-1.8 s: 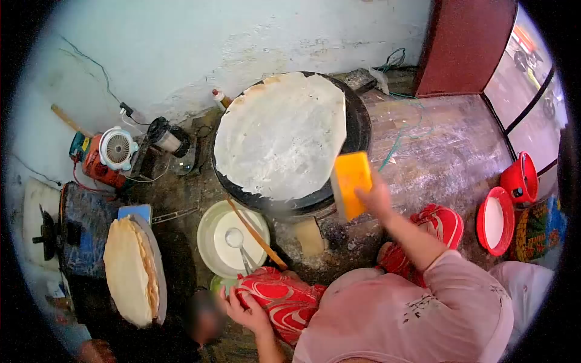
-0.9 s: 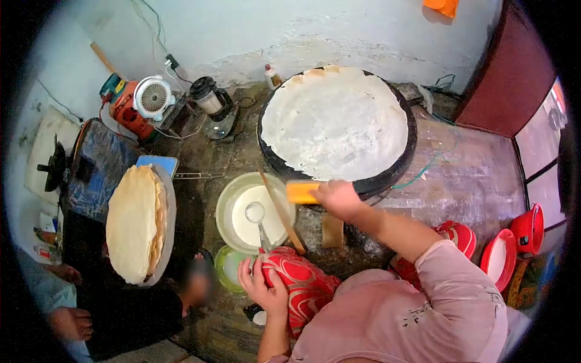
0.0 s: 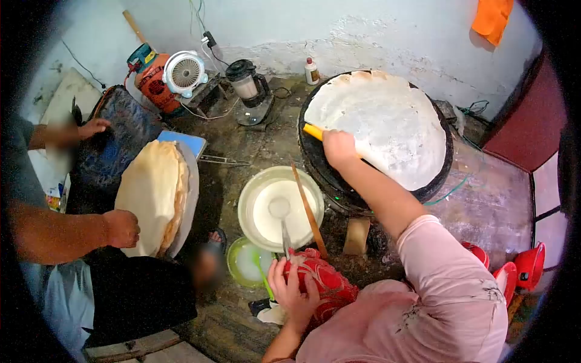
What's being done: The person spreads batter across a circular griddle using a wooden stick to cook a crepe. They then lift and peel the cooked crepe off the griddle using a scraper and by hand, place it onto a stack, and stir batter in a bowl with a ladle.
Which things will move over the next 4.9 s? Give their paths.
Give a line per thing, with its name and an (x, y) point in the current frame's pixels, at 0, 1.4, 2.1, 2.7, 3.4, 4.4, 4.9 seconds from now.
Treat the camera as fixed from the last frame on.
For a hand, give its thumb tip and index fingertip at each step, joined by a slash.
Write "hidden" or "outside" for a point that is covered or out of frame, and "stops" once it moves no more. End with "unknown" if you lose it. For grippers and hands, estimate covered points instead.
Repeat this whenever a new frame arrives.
orange plastic scraper: (318, 133) (401, 230) (376, 177) (367, 132) (362, 129) (437, 194) (428, 222)
large thin crepe: (379, 129) (393, 114) (385, 106) (389, 103) (400, 97) (372, 149) (343, 142)
left hand: (306, 275)/(295, 263) (385, 130)/(381, 129) (373, 114)/(368, 110) (380, 80)/(376, 78) (396, 69)/(397, 67) (348, 199)/(338, 182) (297, 103)/(292, 104)
right hand: (329, 145)/(329, 143) (413, 241)/(412, 234) (380, 188)/(378, 182) (362, 142)/(362, 140) (332, 126)/(329, 122) (453, 205)/(447, 192) (442, 231)/(439, 222)

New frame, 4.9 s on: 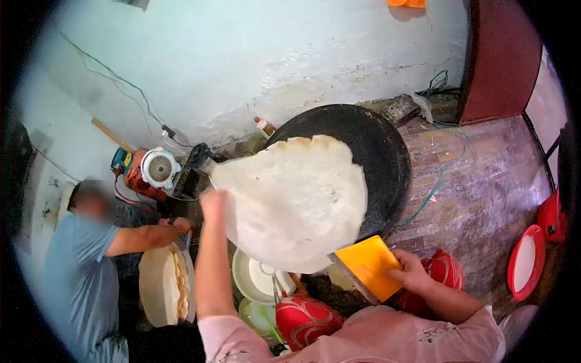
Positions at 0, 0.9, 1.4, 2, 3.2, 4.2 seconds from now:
orange plastic scraper: (369, 268) (380, 281) (398, 270) (386, 276) (191, 288) (269, 274)
large thin crepe: (290, 201) (339, 186) (328, 198) (304, 227) (149, 288) (154, 291)
left hand: (224, 196)/(222, 197) (348, 244)/(355, 228) (296, 275)/(295, 242) (262, 272)/(263, 266) (162, 328)/(157, 324) (173, 326)/(166, 321)
right hand: (388, 273)/(385, 262) (399, 286)/(398, 274) (421, 265)/(411, 250) (401, 245)/(408, 222) (172, 266)/(162, 255) (268, 254)/(271, 264)

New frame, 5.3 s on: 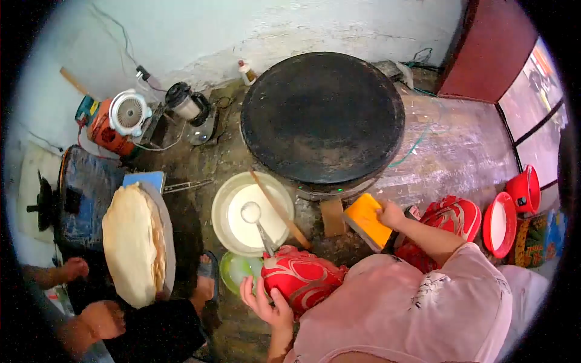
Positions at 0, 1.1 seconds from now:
orange plastic scraper: (367, 221) (376, 194)
left hand: (273, 288)/(260, 278) (292, 277)/(276, 264)
right hand: (376, 209)/(375, 199) (329, 232)/(327, 220)

